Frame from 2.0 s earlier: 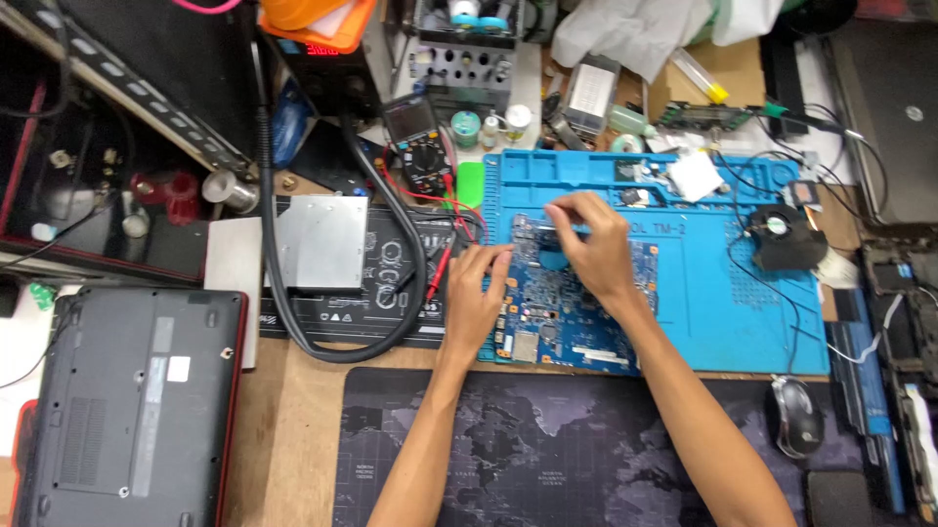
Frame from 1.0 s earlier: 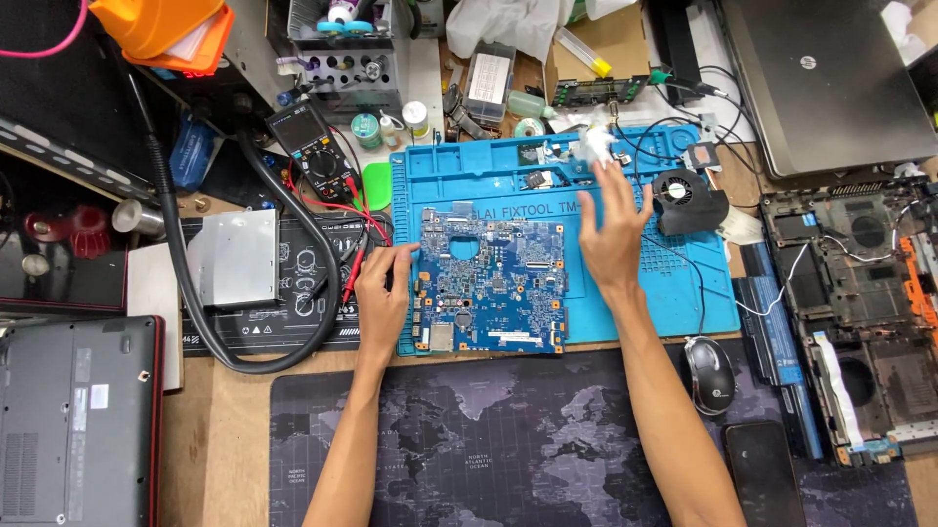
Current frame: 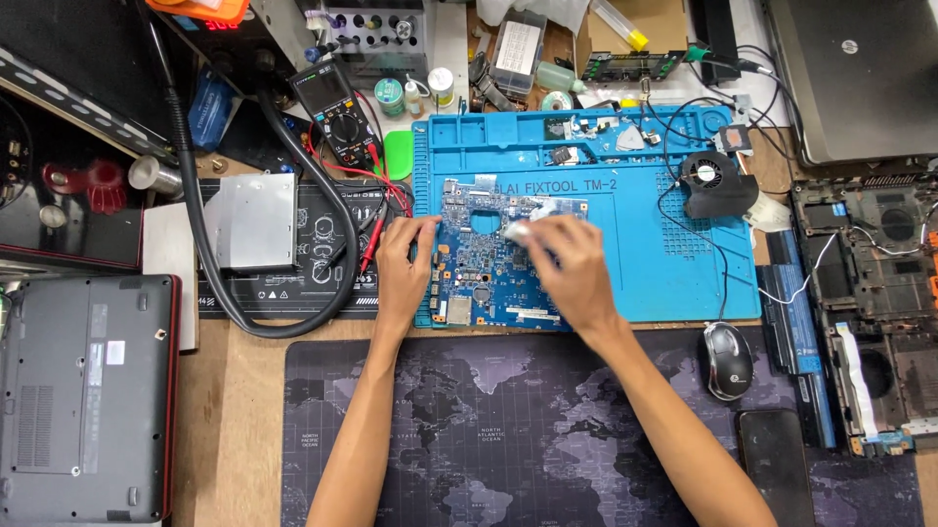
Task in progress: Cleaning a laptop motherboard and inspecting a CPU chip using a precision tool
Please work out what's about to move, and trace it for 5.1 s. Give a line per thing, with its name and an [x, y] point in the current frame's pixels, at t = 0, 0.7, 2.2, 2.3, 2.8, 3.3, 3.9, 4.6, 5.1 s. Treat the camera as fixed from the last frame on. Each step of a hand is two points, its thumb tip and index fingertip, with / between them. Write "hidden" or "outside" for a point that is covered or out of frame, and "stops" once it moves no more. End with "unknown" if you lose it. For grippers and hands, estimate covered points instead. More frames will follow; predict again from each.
white tissue: [525, 225] [512, 247] [510, 241] [513, 236] [511, 243] [518, 241] [493, 248] [475, 247] [483, 244]
right hand: [523, 239]/[520, 234] [499, 274]/[498, 263] [503, 271]/[499, 270] [511, 257]/[508, 254] [508, 271]/[502, 268] [522, 260]/[523, 262] [504, 260]/[490, 255] [488, 258]/[481, 259] [496, 255]/[487, 255]

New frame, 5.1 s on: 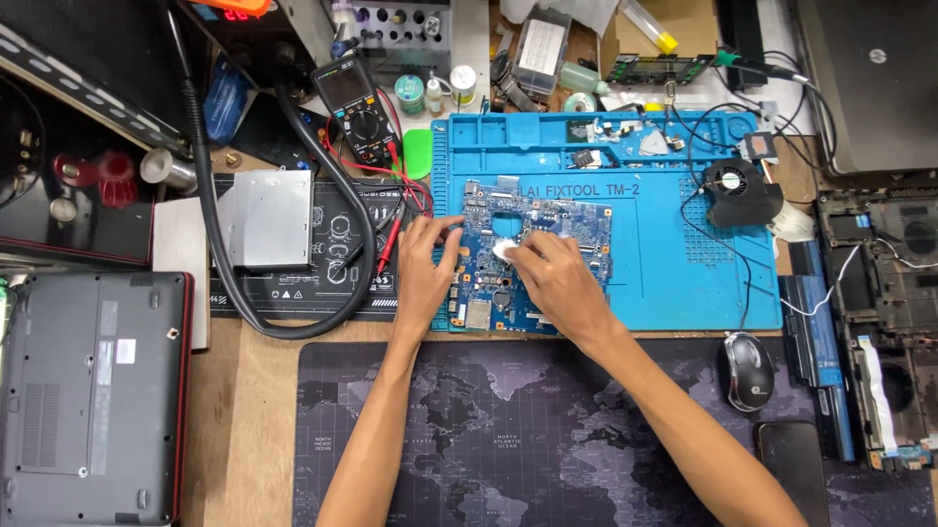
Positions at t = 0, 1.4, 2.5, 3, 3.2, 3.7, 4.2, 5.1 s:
right hand: [516, 260]/[507, 259] [511, 263]/[507, 264] [526, 249]/[526, 249] [518, 268]/[515, 268] [527, 243]/[526, 241] [512, 260]/[506, 259] [527, 242]/[526, 243] [519, 256]/[513, 253]

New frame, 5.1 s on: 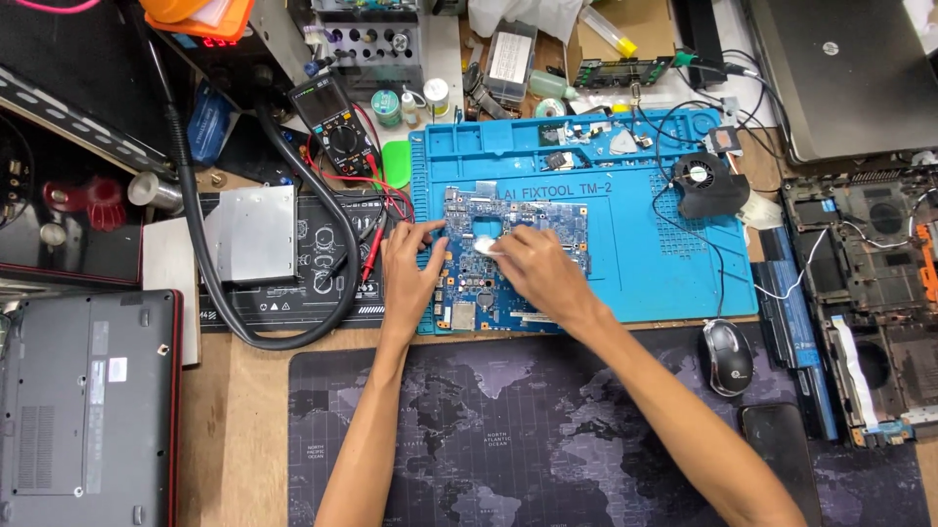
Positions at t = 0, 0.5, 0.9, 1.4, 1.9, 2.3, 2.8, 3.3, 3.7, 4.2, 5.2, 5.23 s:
blue laptop motherboard: [513, 263] [511, 264] [514, 265] [510, 264] [511, 263] [512, 262] [511, 266] [513, 265] [514, 264] [502, 251] [441, 230] [450, 233]
white tissue: [485, 246] [490, 253] [493, 236] [486, 270] [596, 255] [610, 255] [625, 238] [648, 192] stops
left hand: [446, 240]/[447, 226] [445, 240]/[447, 226] [446, 241]/[446, 225] [441, 241]/[441, 227] [445, 251]/[444, 232] [442, 256]/[440, 227] [447, 256]/[445, 235] [455, 270]/[456, 244] [469, 277]/[461, 251] [473, 272]/[469, 242] [369, 276]/[370, 251] [377, 274]/[378, 249]
right hand: [499, 256]/[494, 254] [502, 257]/[497, 256] [508, 241]/[504, 238] [501, 279]/[498, 276] [603, 260]/[594, 259] [622, 257]/[616, 260] [641, 234]/[645, 226] [587, 277]/[601, 258] [588, 265]/[590, 256] [603, 221]/[576, 206] [537, 254]/[537, 224] [544, 253]/[543, 223]

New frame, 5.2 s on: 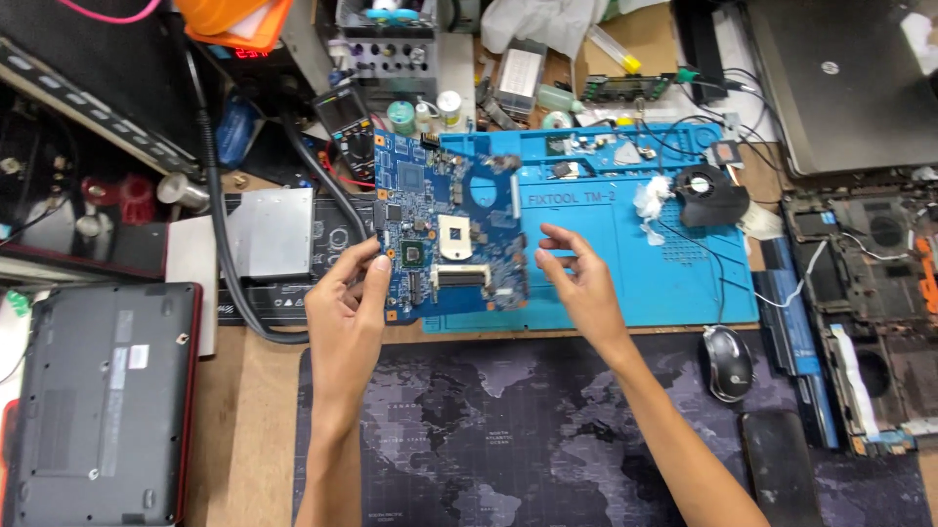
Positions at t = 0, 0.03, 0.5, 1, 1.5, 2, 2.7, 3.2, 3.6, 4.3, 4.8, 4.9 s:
blue laptop motherboard: [450, 228] [459, 232] [526, 255] [524, 266] stops
square CPU chip: [557, 146] [557, 146] [557, 146] [557, 146] [557, 146] [557, 146] [553, 142] [532, 144] [495, 193] [470, 187] stops
left hand: [382, 266]/[383, 244] [390, 265]/[391, 243] [456, 280]/[454, 260] [453, 284]/[456, 274] [459, 268]/[460, 272] [459, 195]/[467, 212] [454, 193]/[465, 211] [463, 195]/[468, 207] [480, 203]/[477, 192] [479, 201]/[473, 167] [474, 199]/[476, 168] [478, 203]/[482, 173]
right hand: [541, 254]/[542, 226] [547, 254]/[548, 226] [599, 276]/[608, 259] [598, 281]/[599, 271] [608, 257]/[603, 260] [572, 159]/[572, 150] [549, 147]/[570, 128] [533, 144]/[533, 135] [505, 195]/[504, 174] [491, 186]/[484, 172] [485, 191]/[476, 183] [482, 193]/[475, 185]

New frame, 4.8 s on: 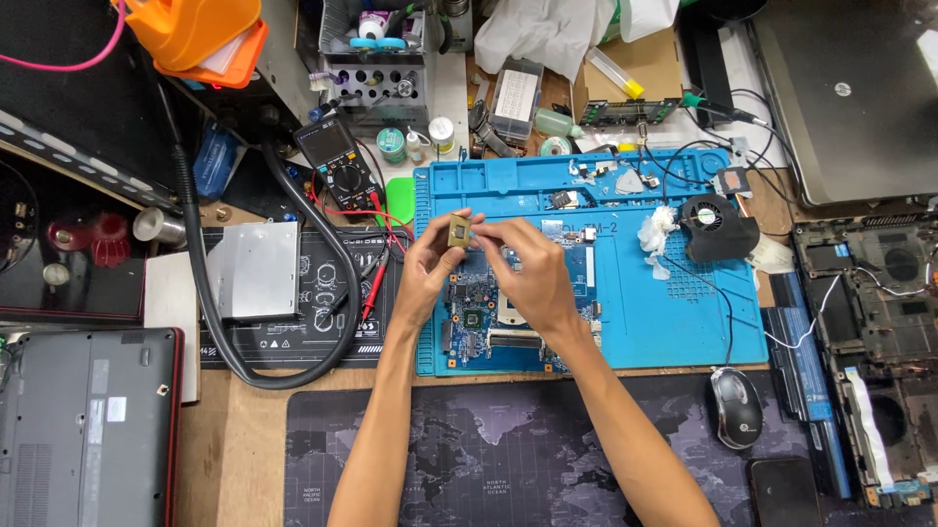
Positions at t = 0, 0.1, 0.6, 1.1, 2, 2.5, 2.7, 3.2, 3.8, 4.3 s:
square CPU chip: [459, 231] [462, 235] [467, 238] [472, 241] [459, 235] [453, 238] [453, 240] [439, 232] [408, 234] [414, 235]
left hand: [469, 244]/[472, 209] [474, 248]/[478, 214] [482, 255]/[480, 216] [486, 258]/[484, 217] [461, 247]/[470, 213] [455, 257]/[446, 214] [454, 259]/[447, 217] [437, 249]/[438, 207] [399, 252]/[407, 210] [410, 255]/[407, 214]
right hand: [481, 237]/[472, 228] [478, 240]/[470, 230] [475, 246]/[470, 240] [480, 245]/[479, 243] [588, 204]/[569, 184] [510, 233]/[498, 227] [506, 244]/[483, 232] [507, 237]/[502, 234] [400, 104]/[396, 86] [413, 85]/[414, 79]

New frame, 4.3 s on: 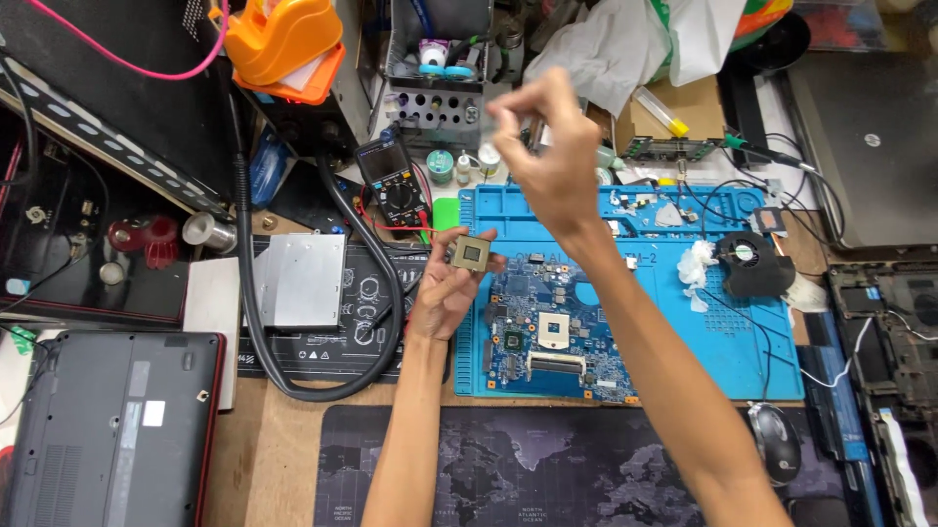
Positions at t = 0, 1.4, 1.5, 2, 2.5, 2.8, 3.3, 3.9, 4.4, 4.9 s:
square CPU chip: [471, 253] [550, 284] [550, 285] [551, 293] [557, 297] [558, 297] [554, 299] [557, 305] stops
thin black tweezers: [491, 120] [599, 329] [600, 329] [609, 350] [611, 349] [611, 349] [611, 353] stops
left hand: [467, 273]/[464, 233] [562, 320]/[530, 275] [561, 323]/[529, 280] [560, 330]/[530, 286] [566, 332]/[538, 290] [569, 331]/[538, 290] [565, 334]/[533, 289] [568, 340]/[536, 296] stops
right hand: [502, 112]/[505, 107] [600, 346]/[609, 323] [602, 347]/[612, 324] [602, 364]/[608, 333] [602, 363]/[608, 331] [604, 362]/[610, 334] [609, 366]/[613, 338] [605, 374]/[610, 344] [608, 371]/[614, 343] [612, 377]/[619, 345]

